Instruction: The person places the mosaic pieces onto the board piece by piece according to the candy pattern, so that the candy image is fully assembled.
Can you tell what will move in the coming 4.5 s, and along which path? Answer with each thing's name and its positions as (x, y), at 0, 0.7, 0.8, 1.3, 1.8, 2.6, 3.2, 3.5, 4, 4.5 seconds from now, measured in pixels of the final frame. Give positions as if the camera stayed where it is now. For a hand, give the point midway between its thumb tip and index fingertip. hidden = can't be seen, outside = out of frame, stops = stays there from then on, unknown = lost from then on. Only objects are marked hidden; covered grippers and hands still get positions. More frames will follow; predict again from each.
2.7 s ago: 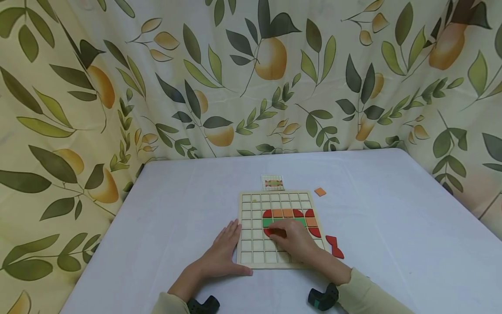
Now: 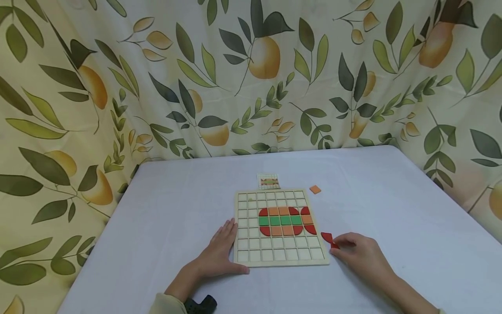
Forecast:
red quarter-circle mosaic piece: (335, 246) (343, 241) (343, 242) (344, 243) (344, 243) (322, 230) (299, 222) (291, 220) (278, 215) (267, 209)
right hand: (340, 246) (347, 238) (347, 239) (345, 241) (346, 241) (325, 229) (303, 221) (296, 219) (282, 214) (271, 209)

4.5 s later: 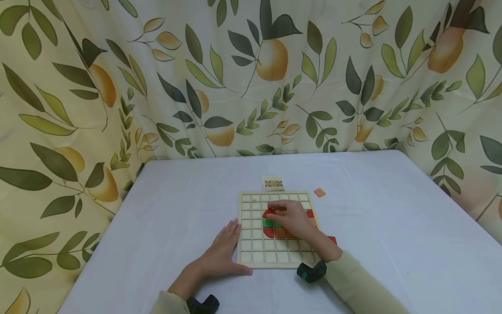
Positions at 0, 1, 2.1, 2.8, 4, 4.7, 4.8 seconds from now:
red quarter-circle mosaic piece: (271, 211) (260, 212) (256, 212) stops
right hand: (275, 210) (263, 211) (260, 213) (265, 212) (279, 204) (307, 193) (310, 192)

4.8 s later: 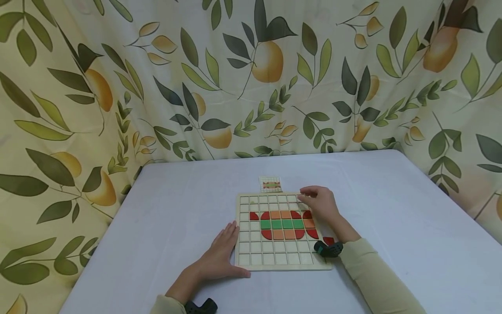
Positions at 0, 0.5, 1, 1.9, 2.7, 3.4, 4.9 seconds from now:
orange square mosaic piece: (317, 193) (317, 193) (317, 193) (317, 193) (298, 196) (273, 207) (254, 224)
right hand: (308, 193) (320, 190) (328, 191) (327, 192) (307, 195) (280, 207) (262, 223)

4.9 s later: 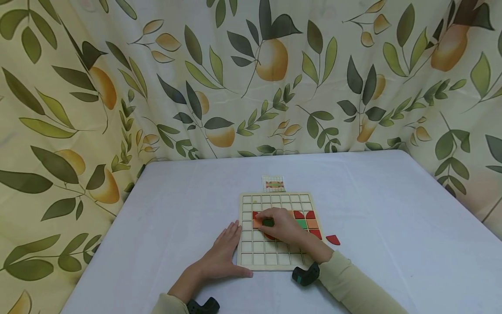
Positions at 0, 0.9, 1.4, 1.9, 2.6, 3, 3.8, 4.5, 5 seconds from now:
right hand: (265, 222) (265, 223) (270, 225) (289, 229) (323, 229) (335, 234) (343, 235) (340, 235) (338, 232)

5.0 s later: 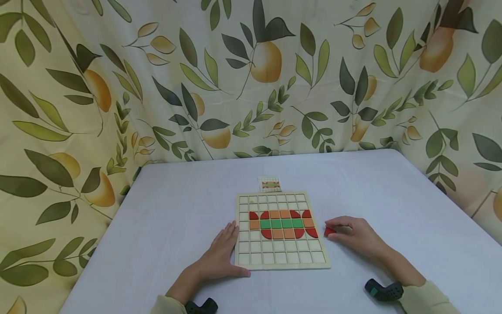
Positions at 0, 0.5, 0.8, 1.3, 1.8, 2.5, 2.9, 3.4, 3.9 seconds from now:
red quarter-circle mosaic piece: (329, 232) (309, 228) (297, 229) (279, 231) (265, 233) (257, 234) (256, 234) stops
right hand: (333, 230) (314, 227) (303, 226) (285, 230) (271, 233) (263, 232) stops

